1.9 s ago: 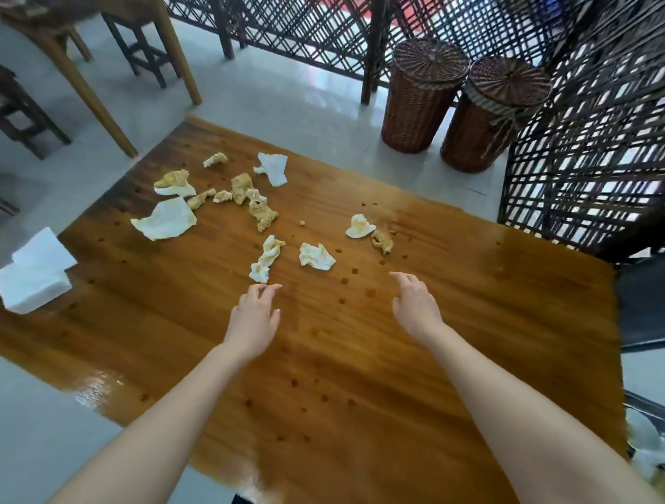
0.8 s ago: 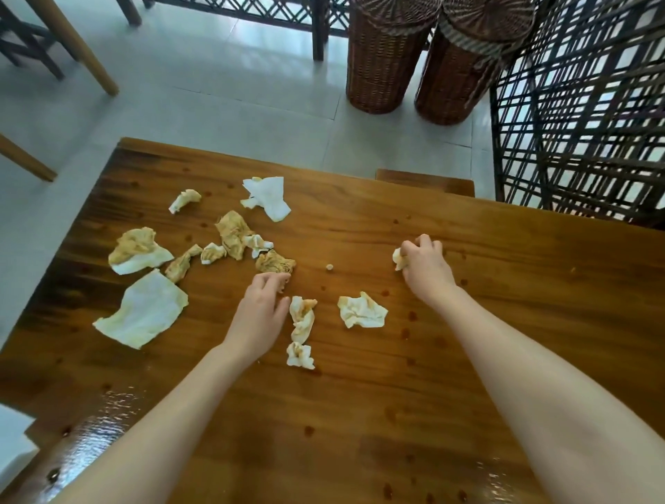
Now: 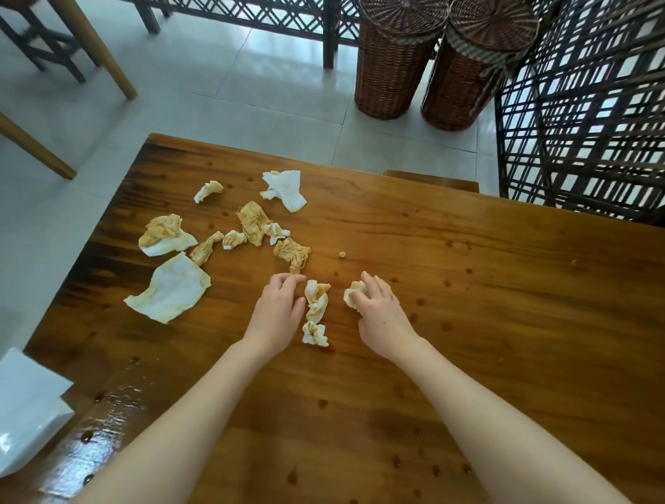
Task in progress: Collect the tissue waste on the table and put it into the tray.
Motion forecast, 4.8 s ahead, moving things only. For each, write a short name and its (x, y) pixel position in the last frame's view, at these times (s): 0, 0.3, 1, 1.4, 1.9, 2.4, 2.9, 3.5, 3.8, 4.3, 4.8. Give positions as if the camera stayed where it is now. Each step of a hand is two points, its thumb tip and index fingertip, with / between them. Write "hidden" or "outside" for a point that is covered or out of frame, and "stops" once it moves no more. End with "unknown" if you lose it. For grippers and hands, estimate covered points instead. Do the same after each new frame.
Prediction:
small white and yellow tissue wad: (354, 295) (355, 304) (388, 320) (407, 313) (431, 321) (420, 314) (430, 332) outside outside outside outside
twisted stained white tissue: (316, 312) (316, 312) (331, 310) (339, 267) (355, 250) (335, 245) (333, 273) (501, 387) (602, 455) outside outside
left hand: (302, 294)/(304, 273) (326, 334)/(320, 286) (321, 317)/(329, 302) (336, 276)/(336, 267) (349, 249)/(348, 248) (324, 243)/(331, 238) (327, 276)/(336, 267) (535, 431)/(554, 421) outside outside outside
right hand: (369, 312)/(354, 291) (363, 307)/(357, 301) (395, 323)/(377, 318) (412, 317)/(394, 311) (431, 324)/(416, 314) (422, 319)/(406, 311) (433, 336)/(414, 324) outside/(641, 501) outside outside outside

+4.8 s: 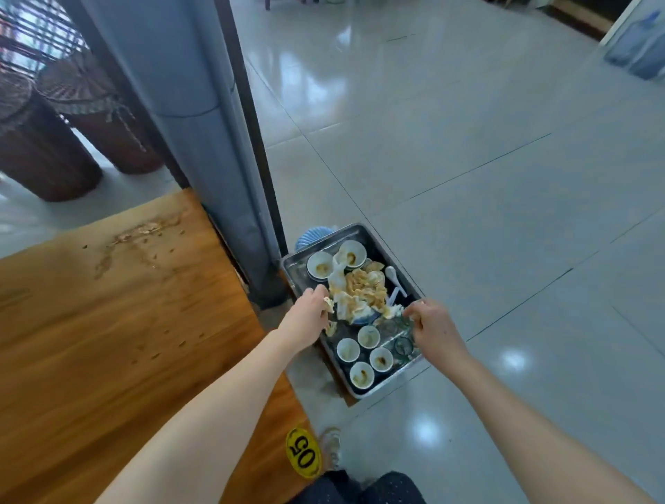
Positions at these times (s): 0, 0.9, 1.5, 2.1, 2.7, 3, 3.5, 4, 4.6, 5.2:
small white and yellow tissue wad: (412, 316) (387, 261) hidden hidden hidden hidden hidden hidden hidden hidden
twisted stained white tissue: (328, 306) (345, 295) (344, 309) (344, 309) hidden hidden hidden hidden hidden hidden
left hand: (325, 309)/(326, 301) (369, 276)/(350, 244) (335, 291)/(307, 267) (235, 336)/(213, 316) outside outside outside outside outside outside
right hand: (423, 322)/(405, 318) (398, 264)/(380, 263) (379, 278)/(360, 266) (293, 277)/(267, 270) (93, 492)/(44, 490) outside outside outside outside outside

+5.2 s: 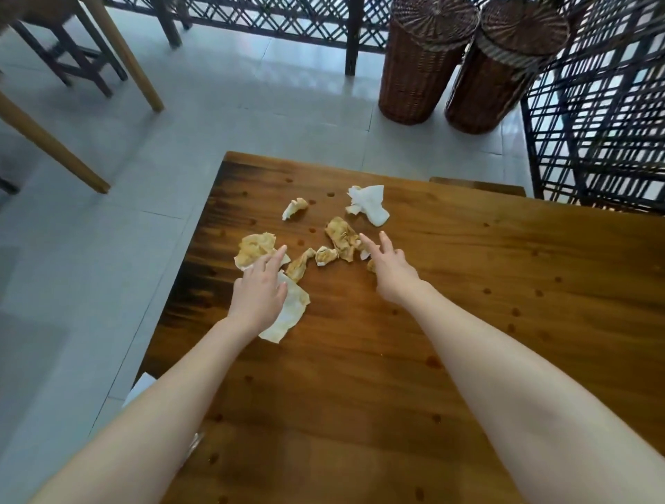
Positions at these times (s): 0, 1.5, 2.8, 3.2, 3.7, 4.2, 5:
crumpled brown tissue bunch: (371, 266) (353, 269) (458, 302) (436, 300) (484, 361) (659, 482) outside
folded white tissue: (369, 204) (369, 204) (375, 215) (389, 254) (433, 332) (582, 433) outside
left hand: (288, 274)/(281, 241) (308, 266)/(304, 236) (367, 220)/(376, 207) (371, 261)/(395, 240) (432, 359)/(454, 335) outside/(661, 478) outside
right hand: (393, 281)/(361, 233) (369, 275)/(360, 260) (466, 312)/(461, 294) (452, 315)/(445, 294) (534, 402)/(514, 374) outside outside

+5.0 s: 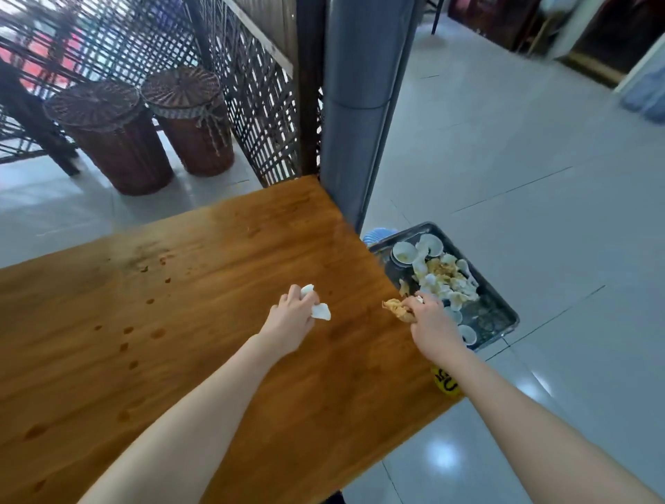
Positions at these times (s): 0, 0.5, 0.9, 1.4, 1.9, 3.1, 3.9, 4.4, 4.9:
crumpled brown tissue bunch: (399, 309) (431, 288) (454, 274) (452, 271) (448, 269) (448, 269) hidden hidden hidden
folded white tissue: (317, 306) (358, 277) (400, 270) (425, 256) (419, 264) (419, 264) hidden hidden hidden
left hand: (310, 310)/(316, 296) (365, 271)/(370, 259) (421, 255)/(423, 245) (453, 234)/(450, 226) (460, 256)/(447, 225) (276, 465)/(238, 429) outside outside outside
right hand: (420, 317)/(403, 303) (459, 288)/(443, 276) (487, 263)/(474, 257) (489, 263)/(475, 239) (498, 251)/(486, 232) (363, 364)/(339, 350) (123, 465)/(78, 465) outside outside

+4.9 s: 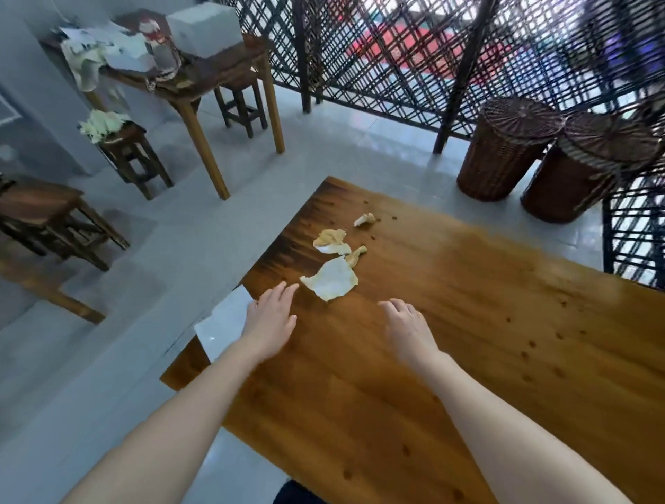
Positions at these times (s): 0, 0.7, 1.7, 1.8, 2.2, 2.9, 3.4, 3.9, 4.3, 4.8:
large flat white tissue: (331, 280) (331, 280) (334, 292) (338, 293) (364, 299) (400, 313) (414, 326) (508, 411) outside outside
half brown, half white tissue: (331, 242) (331, 242) (337, 246) (339, 247) (350, 256) (370, 230) (372, 245) (437, 326) (564, 416) outside
left hand: (298, 309)/(294, 279) (287, 246)/(290, 226) (328, 252)/(336, 229) (331, 253)/(338, 230) (339, 250)/(348, 236) (360, 222)/(364, 218) (361, 241)/(372, 220) (433, 336)/(442, 303) (580, 444)/(591, 407) outside
right hand: (396, 326)/(380, 296) (326, 273)/(340, 244) (348, 279)/(348, 268) (354, 284)/(351, 273) (389, 288)/(382, 278) (423, 300)/(421, 285) (435, 310)/(432, 292) (561, 416)/(558, 393) outside outside

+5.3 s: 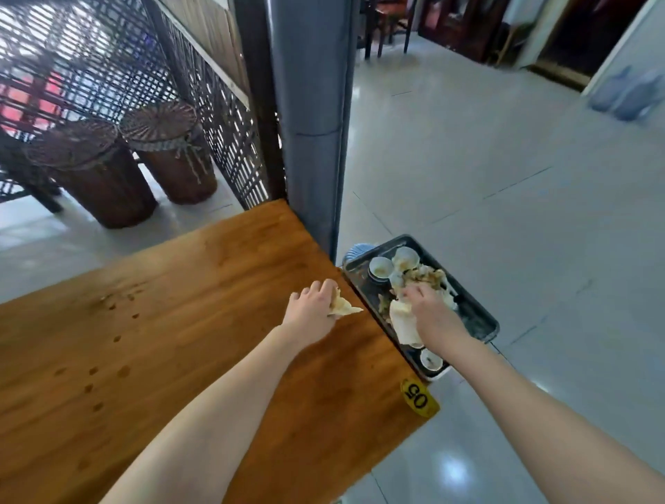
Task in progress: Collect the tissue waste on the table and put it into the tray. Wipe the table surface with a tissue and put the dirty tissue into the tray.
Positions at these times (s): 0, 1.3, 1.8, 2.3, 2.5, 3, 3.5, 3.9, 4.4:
large flat white tissue: (404, 323) (411, 298) (380, 305) (380, 305) (380, 305) (380, 305) (380, 305) hidden hidden
half brown, half white tissue: (343, 304) (410, 278) (413, 269) (404, 277) (404, 277) (404, 277) (404, 277) hidden hidden
left hand: (335, 308)/(336, 282) (427, 264)/(418, 248) (438, 270)/(426, 239) (398, 274)/(384, 252) (379, 285)/(362, 264) (286, 403)/(257, 379) outside outside outside
right hand: (427, 313)/(404, 292) (468, 267)/(452, 264) (473, 263)/(458, 257) (442, 253)/(424, 245) (418, 262)/(400, 246) (331, 352)/(309, 332) (223, 471)/(182, 463) outside outside

